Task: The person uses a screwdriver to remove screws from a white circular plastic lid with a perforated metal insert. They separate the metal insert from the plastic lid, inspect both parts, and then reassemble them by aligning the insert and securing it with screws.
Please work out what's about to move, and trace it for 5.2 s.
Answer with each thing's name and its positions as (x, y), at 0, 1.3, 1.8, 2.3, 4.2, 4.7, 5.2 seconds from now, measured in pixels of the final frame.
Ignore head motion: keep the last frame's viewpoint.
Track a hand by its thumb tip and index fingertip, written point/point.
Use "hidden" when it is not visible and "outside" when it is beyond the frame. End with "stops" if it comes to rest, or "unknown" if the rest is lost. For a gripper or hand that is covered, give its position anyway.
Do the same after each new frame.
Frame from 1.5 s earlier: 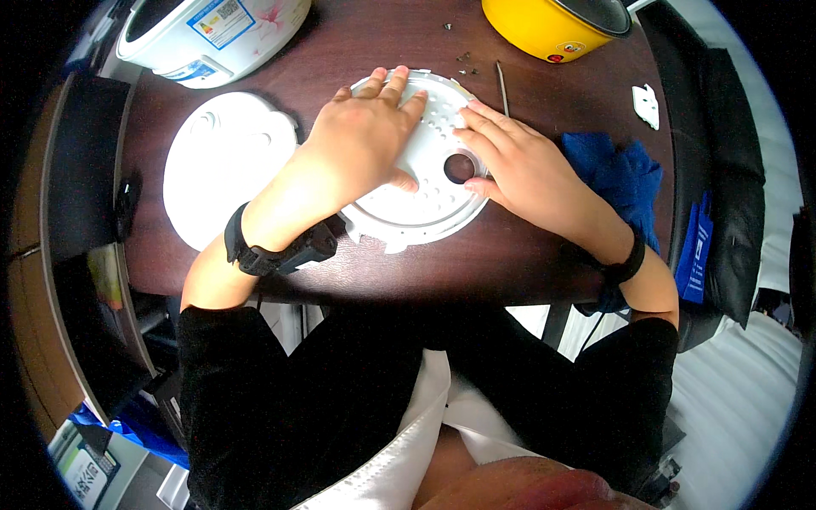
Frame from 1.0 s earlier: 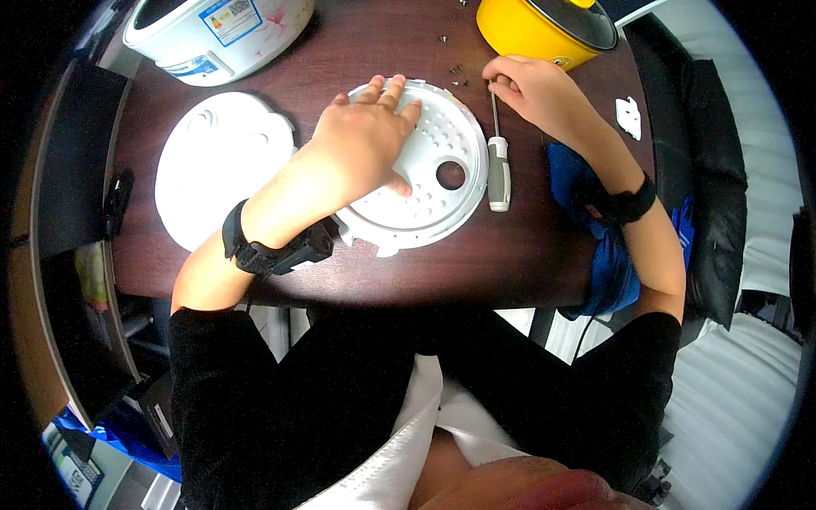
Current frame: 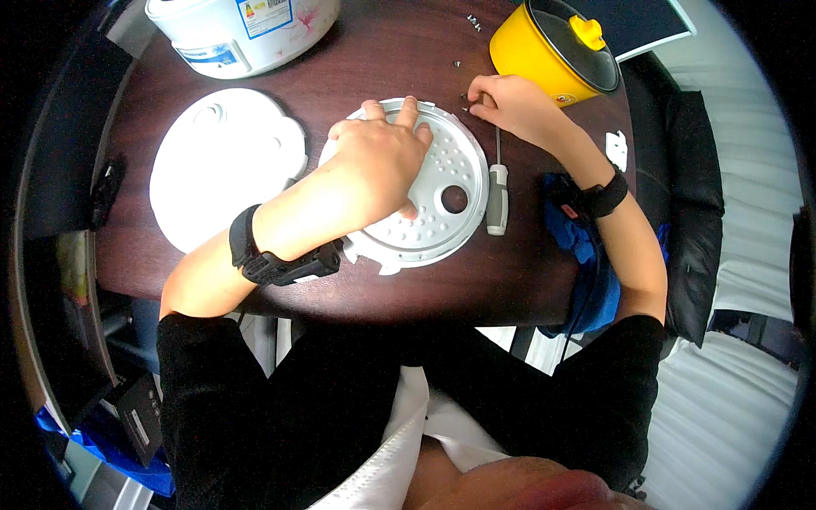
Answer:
perforated metal insert with white rim: (405, 185) (403, 191) (402, 180) (475, 120) hidden hidden hidden
white plastic lid: (224, 167) (224, 167) (224, 167) (224, 167) (154, 181) (144, 197) (36, 235)
left hand: (398, 208)/(422, 125) (372, 116)/(374, 109) (373, 100)/(374, 87) (413, 55)/(422, 24) (127, 174)/(128, 129) (112, 205)/(117, 149) unknown
right hand: (475, 107)/(478, 96) (469, 173)/(498, 171) (466, 151)/(471, 154) (561, 81)/(549, 65) unknown

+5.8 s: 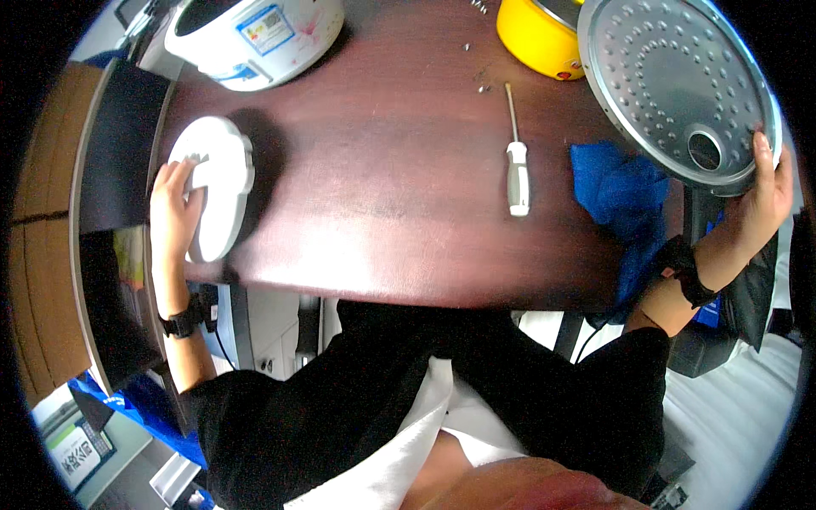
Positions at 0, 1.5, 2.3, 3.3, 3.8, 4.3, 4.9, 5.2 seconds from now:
perforated metal insert with white rim: (676, 87) (496, 115) (408, 164) (402, 148) (402, 148) (404, 149) (401, 148) (397, 148)
small metal screw: hidden hidden hidden hidden hidden (476, 113) (439, 204) (433, 204)
left hand: (194, 188)/(193, 161) (411, 72)/(418, 66) (363, 122)/(349, 119) (363, 173)/(375, 97) (364, 173)/(378, 100) (366, 175)/(368, 94) (365, 205)/(367, 98) (365, 208)/(369, 98)
right hand: (757, 132)/(755, 117) (569, 95)/(563, 89) (496, 135)/(509, 135) (483, 94)/(493, 87) (499, 94)/(508, 88) (476, 107)/(483, 107) (447, 202)/(452, 196) (439, 200)/(444, 196)

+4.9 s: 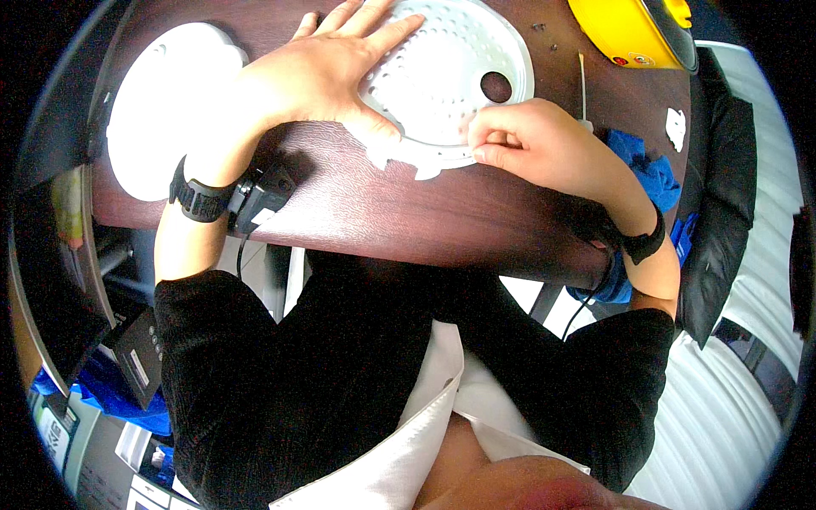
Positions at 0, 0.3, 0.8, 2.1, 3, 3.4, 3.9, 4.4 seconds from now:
small metal screw: (469, 153) (465, 153) (462, 151) (453, 149) (463, 152) (456, 152) (452, 155) (459, 156)

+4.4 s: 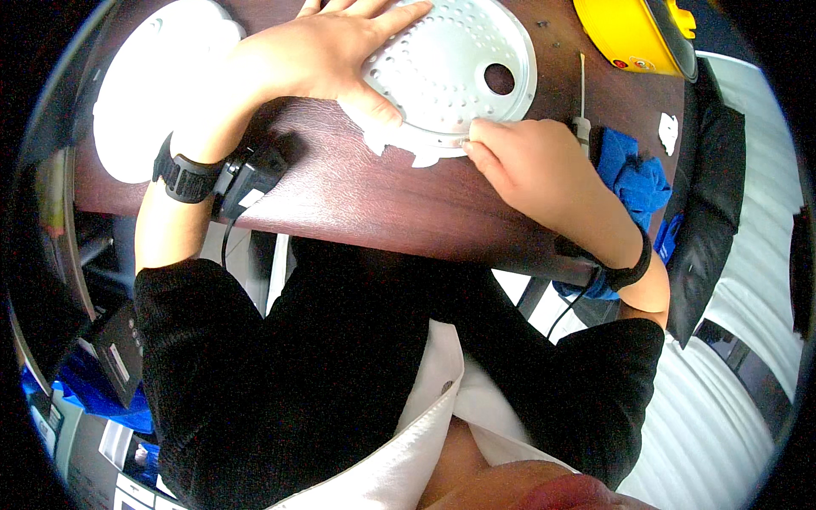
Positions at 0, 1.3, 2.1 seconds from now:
right hand: (474, 148)/(487, 144) (596, 107)/(603, 115) outside

